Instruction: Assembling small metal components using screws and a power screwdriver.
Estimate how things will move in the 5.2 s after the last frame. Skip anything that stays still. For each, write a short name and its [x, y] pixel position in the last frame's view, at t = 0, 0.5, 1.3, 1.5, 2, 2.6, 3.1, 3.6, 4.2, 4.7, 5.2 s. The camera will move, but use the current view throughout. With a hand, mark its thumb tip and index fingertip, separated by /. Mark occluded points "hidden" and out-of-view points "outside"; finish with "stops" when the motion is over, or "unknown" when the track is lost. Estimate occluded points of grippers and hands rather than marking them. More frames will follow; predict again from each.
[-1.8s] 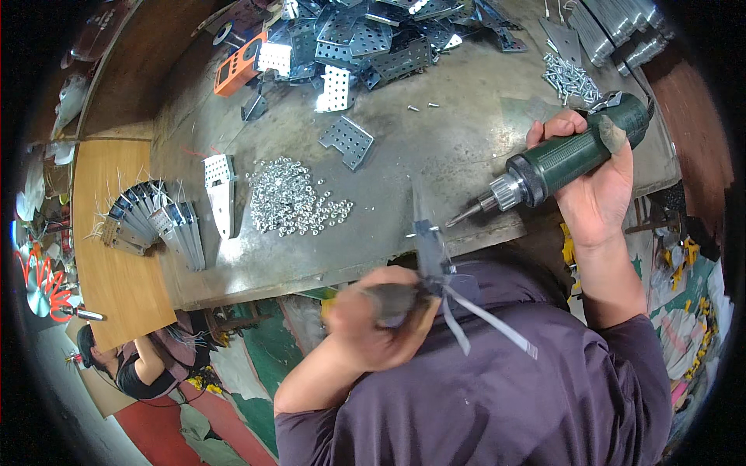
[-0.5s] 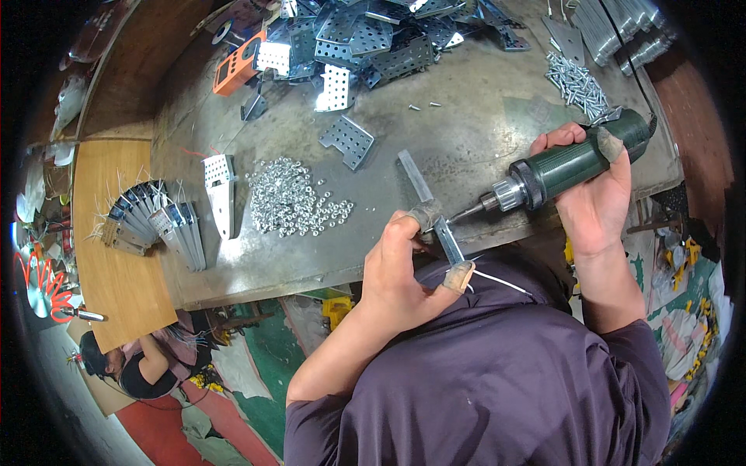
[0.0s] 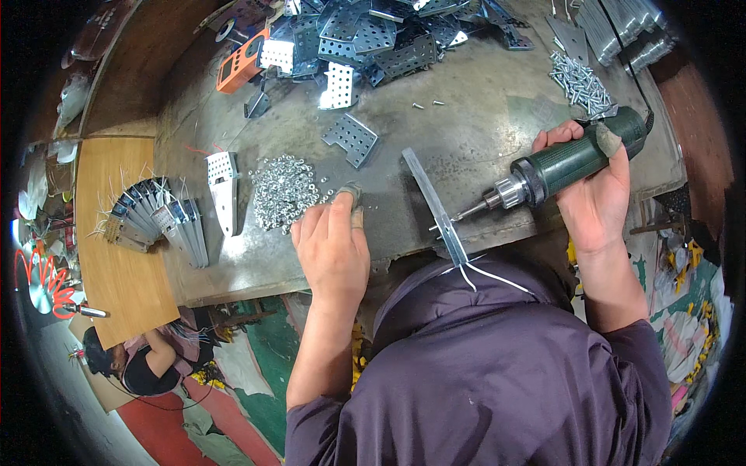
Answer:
green power screwdriver: [564, 165] [562, 164] [566, 164] [572, 159] [635, 107] [641, 113] [661, 133] stops
tapered metal plate with white wires: [436, 210] [436, 209] [435, 209] [436, 206] [293, 190] [172, 233] stops
perforated metal bracket: [351, 139] [351, 139] [351, 139] [351, 139] [351, 139] [351, 139] [354, 146] [341, 148] [384, 164] [422, 174] [426, 173]
perforated metal bracket: hidden hidden hidden hidden hidden hidden hidden hidden [497, 115] [485, 150] [475, 164]
left hand: [353, 220]/[342, 193] [420, 232]/[402, 214] [433, 235]/[425, 227] [424, 242]/[423, 224] [279, 199]/[297, 163] [187, 237]/[153, 233] [327, 146]/[342, 118] [326, 139]/[312, 123] [357, 149]/[356, 128] [397, 159]/[384, 134] [417, 174]/[376, 145]
right hand: [606, 132]/[585, 128] [602, 130]/[580, 128] [612, 133]/[588, 137] [610, 128]/[586, 130] [645, 132]/[652, 101] [643, 124]/[649, 98] [537, 110]/[535, 85] outside [509, 105]/[514, 82] [487, 177]/[522, 174] [467, 194]/[500, 179]

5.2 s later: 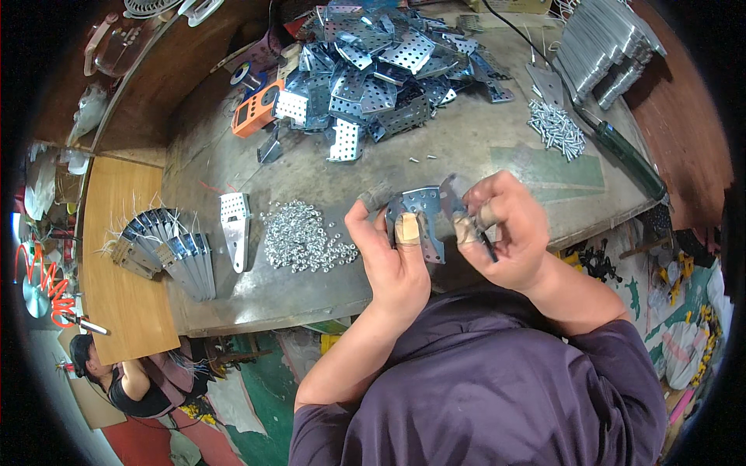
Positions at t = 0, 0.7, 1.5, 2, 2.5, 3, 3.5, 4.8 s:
perforated metal bracket: [422, 219] [428, 211] [419, 222] [387, 198] [401, 211] [395, 188] [389, 191] hidden
perforated metal bracket: [462, 210] [466, 188] [438, 215] [473, 140] [424, 186] [457, 140] [467, 140] [459, 138]
left hand: [415, 220]/[381, 195] [428, 217]/[396, 191] [407, 206]/[389, 191] [363, 177]/[370, 180] [380, 186]/[375, 166] [380, 183]/[371, 155] [412, 206]/[366, 156] [393, 203]/[386, 171]
right hand: [456, 235]/[482, 221] [467, 193]/[457, 199] [447, 218]/[462, 214] [468, 151]/[464, 158] [427, 190]/[417, 196] [464, 130]/[469, 104] [417, 167]/[410, 154] [455, 148]/[463, 132]

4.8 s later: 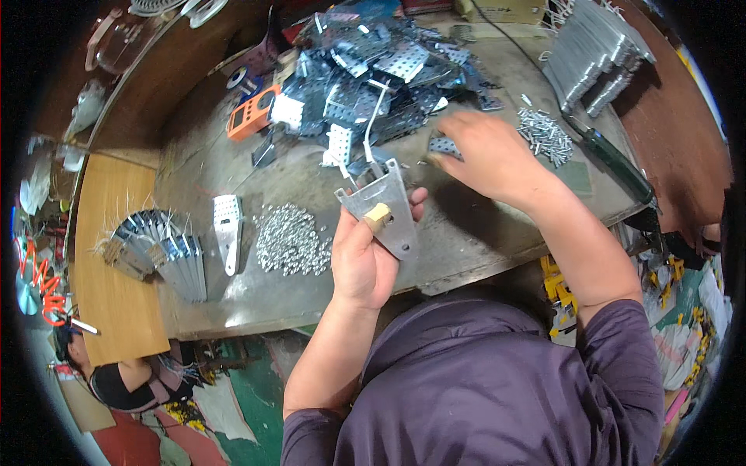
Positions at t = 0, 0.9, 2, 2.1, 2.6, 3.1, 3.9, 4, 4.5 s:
tapered metal plate with white wires: [385, 210] [452, 257] [426, 235] [425, 236] [427, 237] [432, 247] [433, 244] [432, 239] [428, 235]
perforated metal bracket: [445, 144] [451, 225] [417, 198] stops
small bunch of screws: hidden hidden hidden [489, 143] hidden hidden [445, 224] [458, 222] hidden
left hand: [381, 207]/[375, 176] [442, 239]/[450, 217] [399, 219]/[424, 210] [395, 220]/[422, 211] [408, 219]/[423, 204] [437, 235]/[429, 204] [440, 236]/[439, 209] stops
right hand: [441, 154]/[449, 138] [451, 189]/[439, 156] [515, 129]/[501, 118] [496, 149]/[486, 134] [473, 208]/[462, 195] [423, 221]/[419, 211] [430, 225]/[429, 216] [436, 225]/[437, 215] [435, 226]/[427, 201]

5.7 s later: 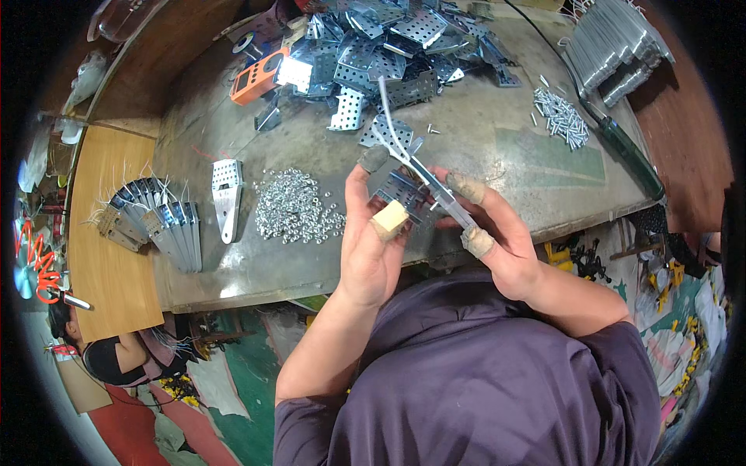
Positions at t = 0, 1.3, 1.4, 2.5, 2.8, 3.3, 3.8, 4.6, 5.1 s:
green power screwdriver: [631, 156] [625, 150] [624, 144] [543, 174] [538, 177] stops
tapered metal plate with white wires: [443, 196] [427, 246] stops
perforated metal bracket: [402, 196] [406, 211] [407, 211] [408, 213] [412, 213] [408, 214] [409, 210] [407, 211] [412, 214]
perforated metal bracket: [428, 175] [414, 212] stops
left hand: [398, 207]/[383, 155] [417, 230]/[392, 186] [417, 229]/[394, 185] [420, 234]/[390, 180] [410, 235]/[369, 186] [344, 216]/[337, 190] [399, 233]/[384, 222] [414, 241]/[398, 221] [377, 197]/[381, 192]
right hand: [466, 237]/[447, 182] [631, 174]/[641, 148] [631, 167]/[639, 141] [578, 146]/[557, 150] [573, 149]/[550, 148] [569, 147]/[548, 145] stops

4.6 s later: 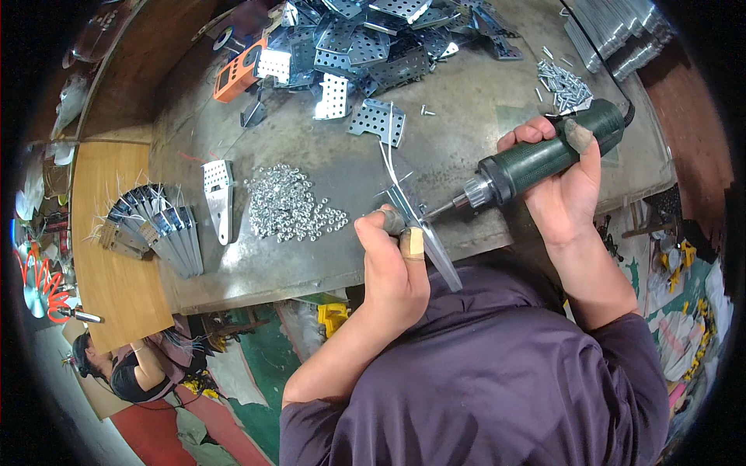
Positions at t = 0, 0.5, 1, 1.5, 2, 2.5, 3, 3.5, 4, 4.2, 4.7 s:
green power screwdriver: [540, 160] [544, 159] [558, 167] [547, 167] [547, 167] [543, 165] [546, 165] [558, 160] [625, 98] [634, 117] [632, 105]
tapered metal plate with white wires: [428, 239] [427, 239] [416, 219] [422, 217] [424, 216] [421, 217] [422, 217] [422, 215] [340, 197] [245, 188] [156, 249]
perforated metal bracket: [401, 205] [406, 208] [423, 249] [433, 246] [437, 245] [435, 247] [436, 246] [435, 246] hidden hidden hidden
perforated metal bracket: [409, 204] [414, 206] [433, 247] [441, 244] [445, 243] [442, 245] [443, 244] [443, 244] [335, 172] [235, 153] [148, 236]
left hand: [412, 235]/[393, 215] [367, 192]/[373, 185] [428, 288]/[385, 235] [436, 277]/[393, 218] [356, 232]/[351, 208] [405, 241]/[394, 220] [417, 238]/[409, 227] [427, 242]/[418, 226] [359, 225]/[340, 180] [241, 204]/[226, 170] [178, 256]/[144, 255]
right hand: [583, 129]/[553, 128] [582, 124]/[556, 124] [598, 138]/[573, 134] [585, 132]/[558, 133] [587, 133]/[561, 132] [581, 130]/[558, 130] [584, 132]/[559, 131] [615, 138]/[584, 138] [618, 122]/[625, 101] [646, 139]/[656, 119] [633, 105]/[643, 83]

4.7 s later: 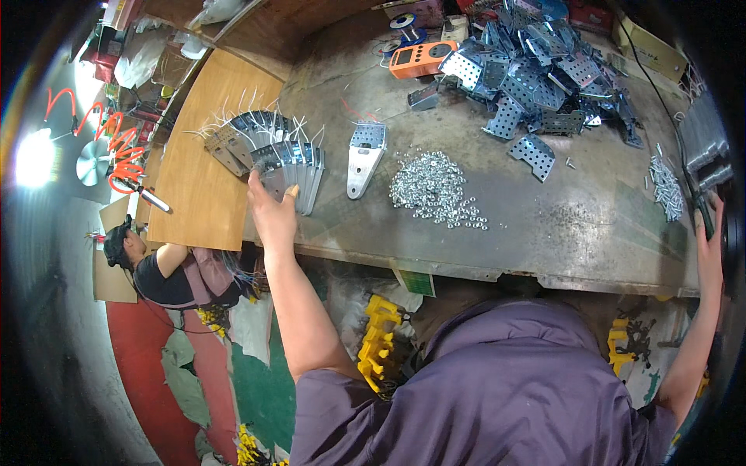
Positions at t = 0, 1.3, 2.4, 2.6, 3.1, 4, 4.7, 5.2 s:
green power screwdriver: [704, 213] [707, 239] stops
tapered metal plate with white wires: hidden [506, 209] [547, 240] [549, 235] [552, 238] [546, 239] [554, 240] [594, 186]
perforated metal bracket: [533, 155] [535, 156] [552, 203] [552, 199] [558, 204] [548, 197] [560, 200] [597, 163]
left hand: [291, 189]/[255, 172] [488, 198]/[501, 182] [534, 219]/[545, 210] [538, 220]/[549, 206] [544, 225]/[549, 202] [549, 236]/[551, 210] [557, 244]/[560, 217] [515, 139]/[508, 120]
right hand: [705, 214]/[716, 197] [546, 154]/[555, 145] [646, 185]/[644, 165] [605, 221]/[608, 210] [587, 238]/[596, 229] [555, 233]/[560, 218] [558, 239]/[560, 216] [581, 210]/[595, 167]

